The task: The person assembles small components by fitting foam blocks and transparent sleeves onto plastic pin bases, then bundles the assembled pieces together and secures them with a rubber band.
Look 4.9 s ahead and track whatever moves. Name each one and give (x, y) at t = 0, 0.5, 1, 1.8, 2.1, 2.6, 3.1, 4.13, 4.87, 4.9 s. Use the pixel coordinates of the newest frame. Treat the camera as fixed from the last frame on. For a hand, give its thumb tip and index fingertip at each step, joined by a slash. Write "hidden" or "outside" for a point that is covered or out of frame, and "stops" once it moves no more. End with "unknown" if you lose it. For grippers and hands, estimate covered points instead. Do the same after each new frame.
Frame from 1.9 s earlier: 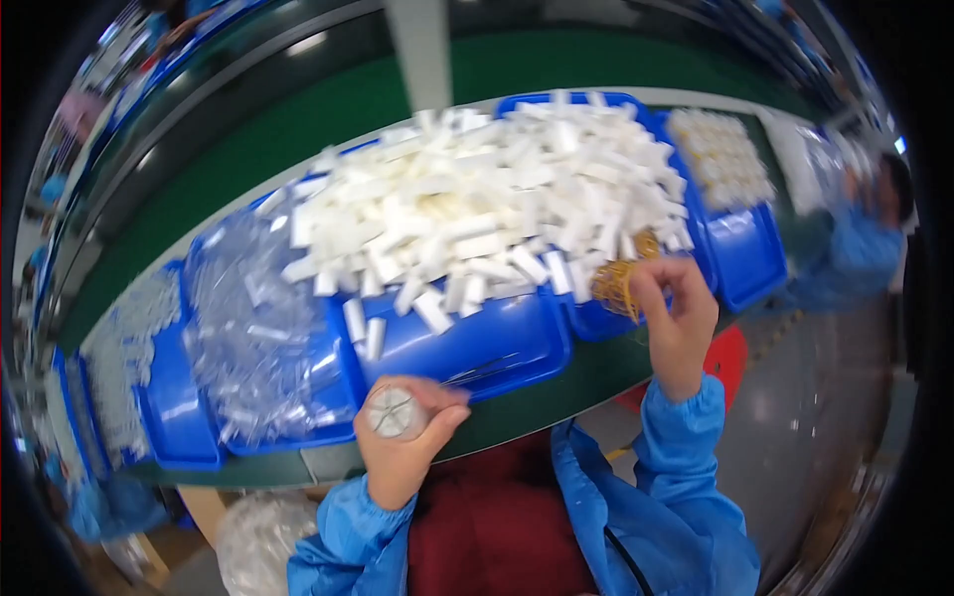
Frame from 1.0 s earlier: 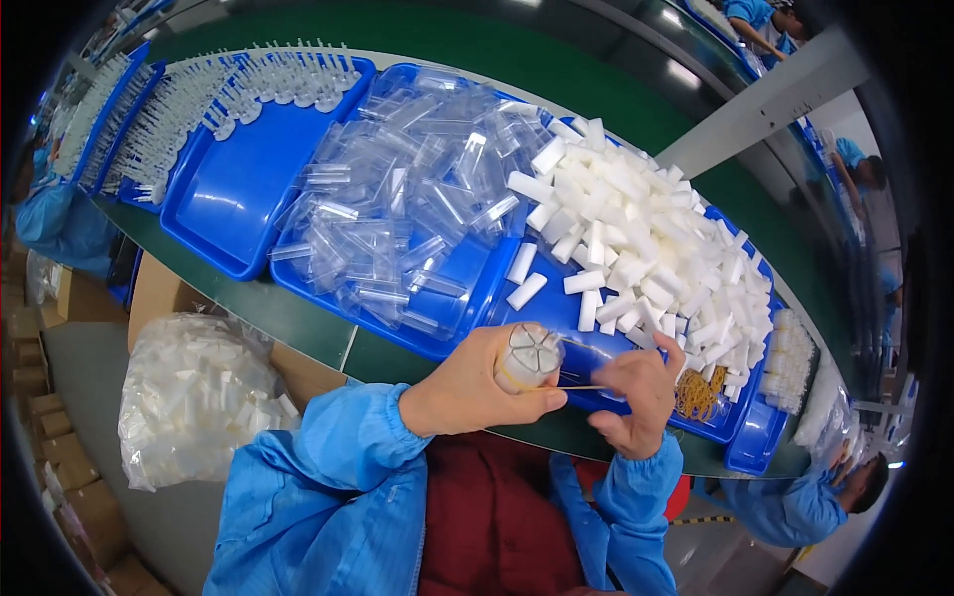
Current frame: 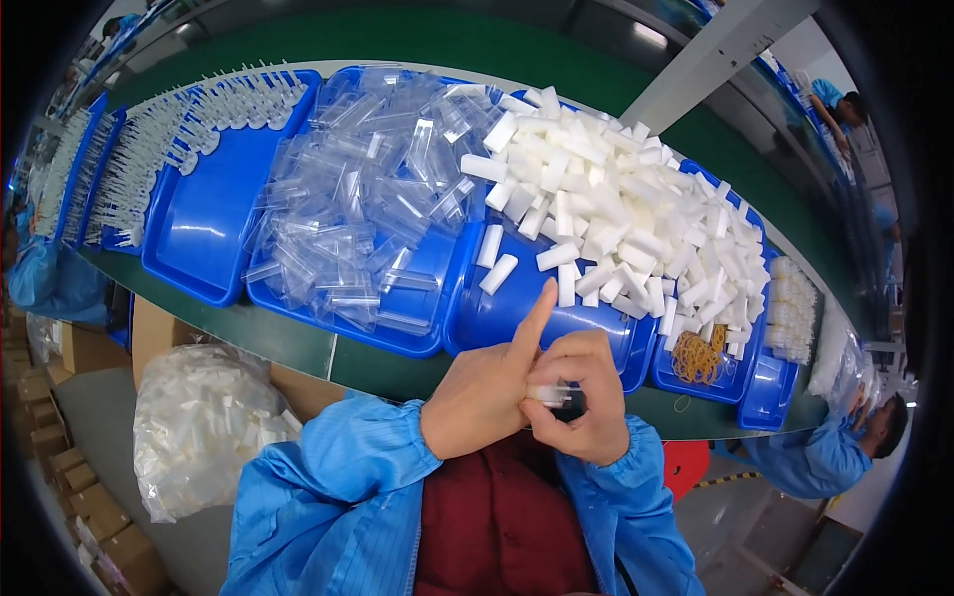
bundle of sleeved foam pins: (553, 396) (553, 366) (535, 391) (537, 367) (543, 369) (563, 372) (700, 341) (740, 407) (577, 404) (579, 410)
yellow rubber band: (567, 354) (545, 359) (537, 400) (535, 359) (542, 357) (569, 363) (706, 341) (749, 407) (578, 416) (579, 423)
left hand: (542, 395)/(539, 282) (541, 414)/(536, 319) (519, 444)/(524, 343) (528, 415)/(518, 326) (536, 413)/(521, 324) (525, 401)/(531, 365) (499, 371)/(503, 352) (513, 359)/(514, 348) (556, 446)/(587, 351) (550, 451)/(587, 357)
right hand: (520, 410)/(536, 353) (545, 388)/(574, 357) (542, 433)/(554, 345) (547, 404)/(554, 325) (545, 407)/(566, 316) (589, 368)/(585, 327) (709, 360)/(732, 329) (761, 432)/(761, 379) (586, 449)/(617, 391) (589, 459)/(616, 381)

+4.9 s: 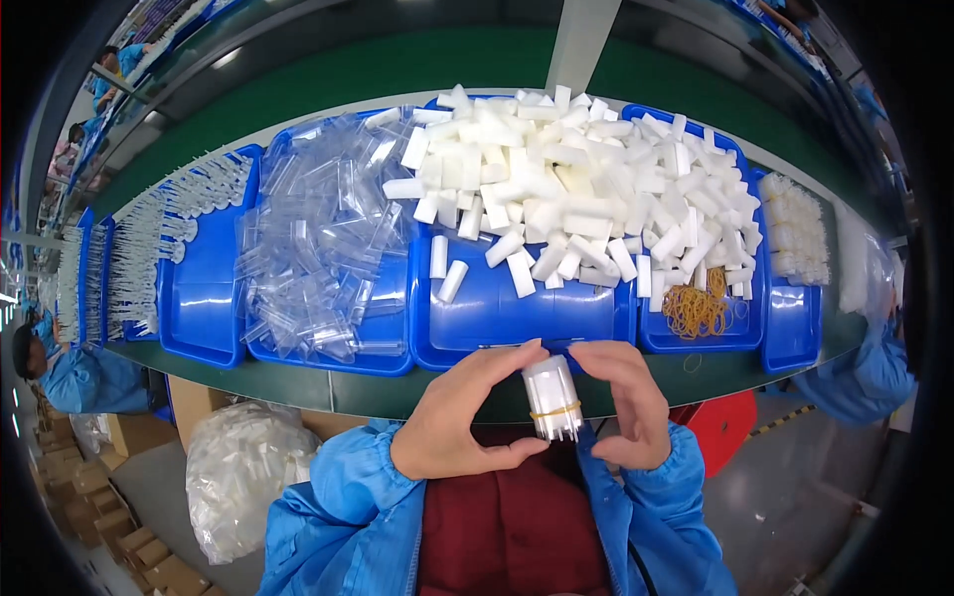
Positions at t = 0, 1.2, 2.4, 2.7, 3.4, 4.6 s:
bundle of sleeved foam pins: (553, 398) (823, 327) hidden hidden hidden hidden
bunch of plastic pin bases: hidden hidden (189, 210) (214, 256) (423, 365) (452, 347)
white foam block: (452, 280) (452, 280) (452, 280) (452, 280) (481, 297) (467, 342)
left hand: (537, 443)/(545, 343) (485, 360)/(483, 314) (208, 217)/(207, 204) (223, 254)/(217, 250) (425, 395)/(415, 377) (444, 376)/(438, 362)
right hand: (576, 446)/(584, 362) (817, 318)/(833, 323) (639, 314)/(635, 304) (601, 315)/(599, 307) (485, 316)/(471, 293) (529, 295)/(524, 262)

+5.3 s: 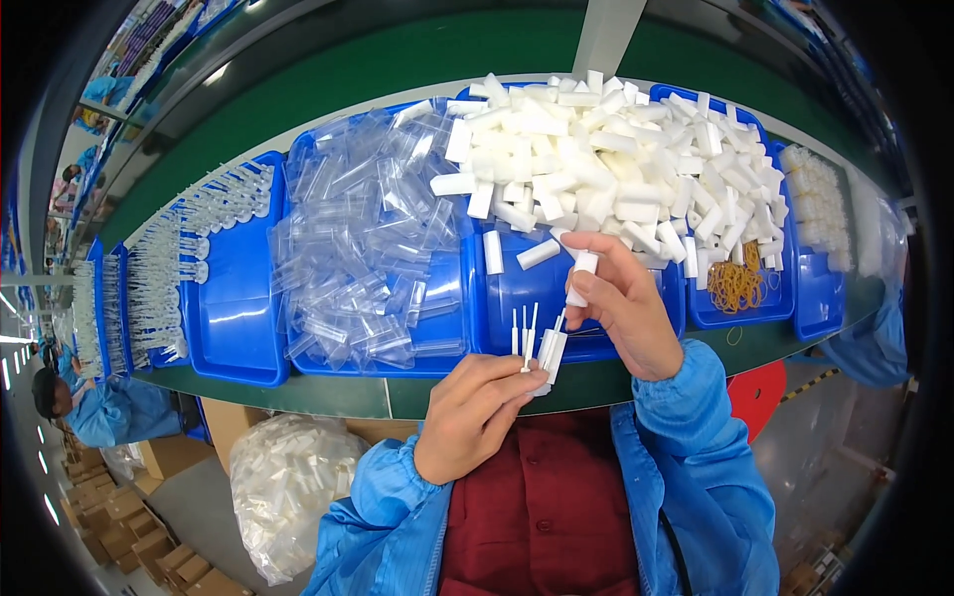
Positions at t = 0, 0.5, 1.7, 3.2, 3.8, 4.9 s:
bunch of plastic pin bases: (535, 355) (535, 349) (531, 328) (521, 346) (537, 344) (537, 332)
white foam block: (581, 279) (568, 308) (545, 327) hidden hidden hidden
white foam block: (538, 253) (538, 253) (538, 253) (548, 316) (548, 349) hidden
left hand: (527, 394)/(541, 373) (530, 384)/(544, 366) (526, 372)/(533, 353) (509, 394)/(538, 363) (526, 368)/(526, 352) (533, 387)/(551, 352)
right hand: (580, 275)/(566, 242) (569, 279)/(560, 280) (579, 305)/(564, 282) (554, 294)/(544, 285) (554, 338)/(547, 316) (578, 292)/(568, 273)

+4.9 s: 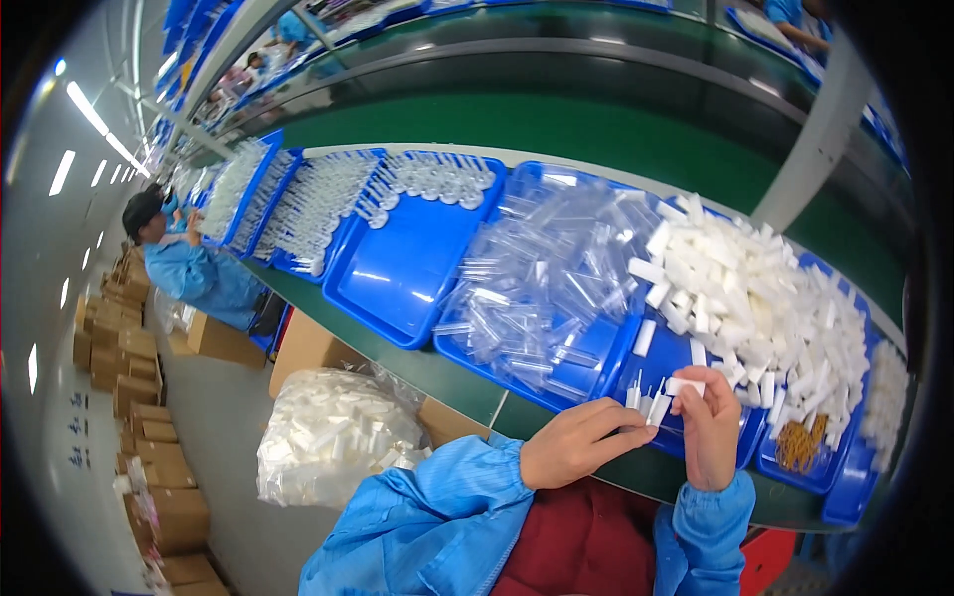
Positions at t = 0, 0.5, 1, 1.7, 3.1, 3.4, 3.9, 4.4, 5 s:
bunch of plastic pin bases: (647, 405) (642, 395) (649, 426) (630, 407) (645, 428) (641, 419) (645, 406) (646, 418) (619, 416)
white foam block: (684, 387) (707, 388) (691, 392) (643, 412) hidden hidden hidden hidden hidden
white foam block: (698, 355) (698, 355) (698, 355) (698, 355) (671, 408) (652, 421) hidden hidden hidden
left hand: (621, 449)/(650, 425) (616, 444)/(652, 417) (616, 472)/(656, 455) (604, 436)/(627, 429) (609, 462)/(642, 450) (606, 453)/(637, 441) (623, 443)/(620, 398) (620, 450)/(634, 416) (607, 440)/(619, 410)
right hand: (685, 388)/(684, 371) (728, 369)/(716, 348) (713, 374)/(693, 353) (695, 391)/(706, 367) (686, 393)/(679, 374) (666, 407)/(661, 395) (659, 425)/(668, 412) (656, 432)/(672, 406) (675, 354)/(676, 326)

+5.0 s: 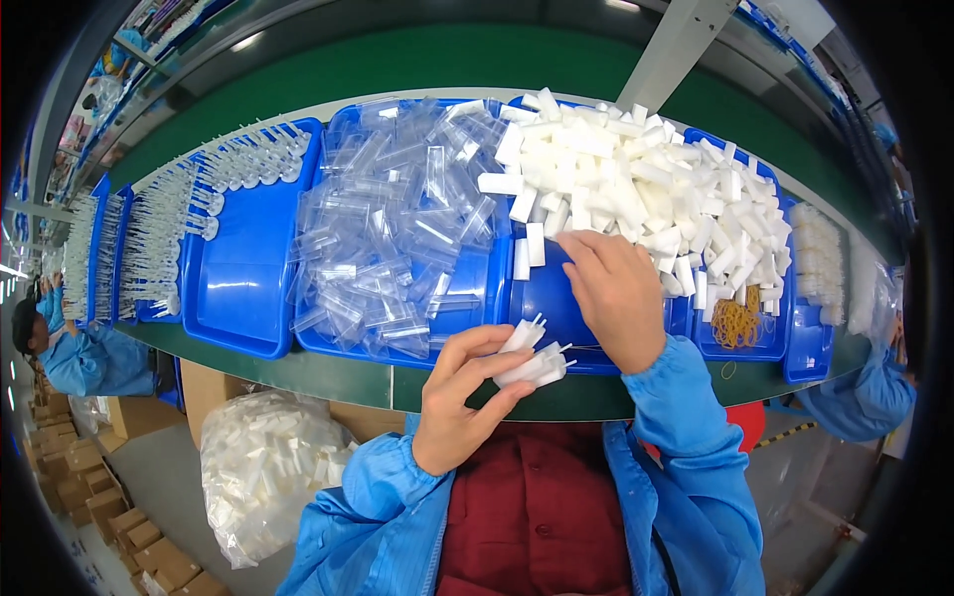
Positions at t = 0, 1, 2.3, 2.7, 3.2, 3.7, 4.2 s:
transparent plastic sleeve: hidden (577, 324) (580, 353) (585, 340) (584, 341) (587, 342) (577, 348)
left hand: (527, 387)/(528, 353) (531, 373)/(526, 343) (537, 374)/(552, 338) (532, 366)/(545, 331) (540, 368)/(541, 343) stops
right hand: (575, 272)/(568, 242) (589, 330)/(599, 285) (570, 363)/(592, 329) (572, 353)/(590, 318) (583, 352)/(597, 321) (575, 355)/(598, 321) (567, 359)/(592, 328)

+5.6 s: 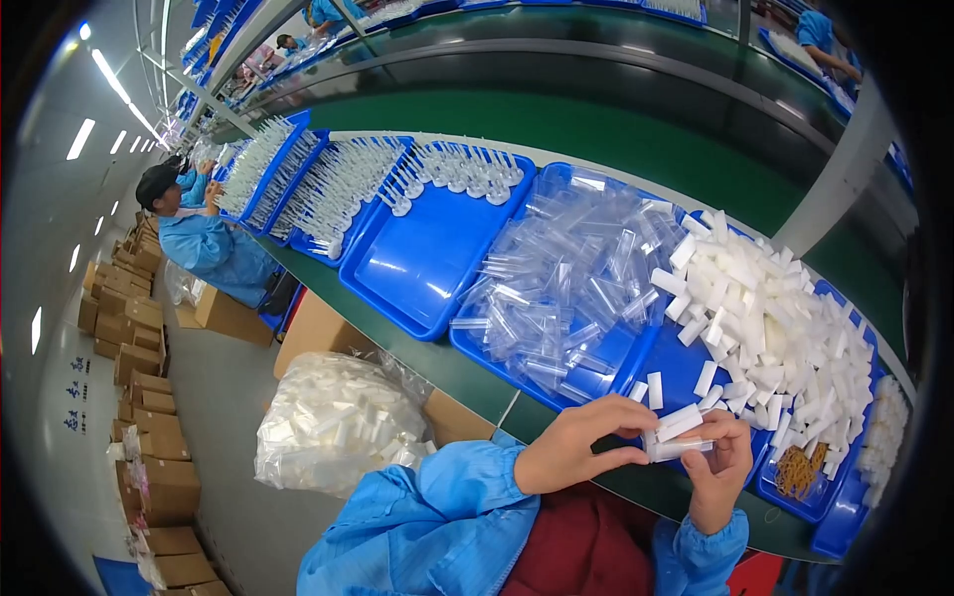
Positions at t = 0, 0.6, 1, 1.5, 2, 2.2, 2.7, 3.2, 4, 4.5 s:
bunch of plastic pin bases: (675, 434) (640, 440) (550, 365) (622, 418) (640, 425) (643, 429) (643, 431) (645, 434) (641, 428) (655, 436)
transparent plastic sleeve: (681, 447) (647, 456) hidden hidden hidden hidden hidden hidden hidden hidden
transparent plastic sleeve: hidden hidden (592, 356) (674, 397) (699, 414) (697, 418) (673, 431) (680, 440) (666, 434) (659, 449)
left hand: (640, 457)/(658, 424) (625, 464)/(643, 424) (552, 399)/(535, 360) (609, 444)/(618, 411) (624, 446)/(633, 418) (629, 450)/(637, 422) (632, 450)/(642, 426) (639, 453)/(648, 437) (629, 446)/(647, 421) (620, 451)/(643, 428)
right hand: (682, 454)/(702, 433) (649, 471)/(665, 449) (609, 377)/(597, 343) (674, 418)/(688, 362) (698, 415)/(716, 388) (699, 413)/(715, 394) (670, 433)/(694, 417) (667, 441)/(689, 429) (669, 433)/(684, 421) (675, 439)/(699, 414)

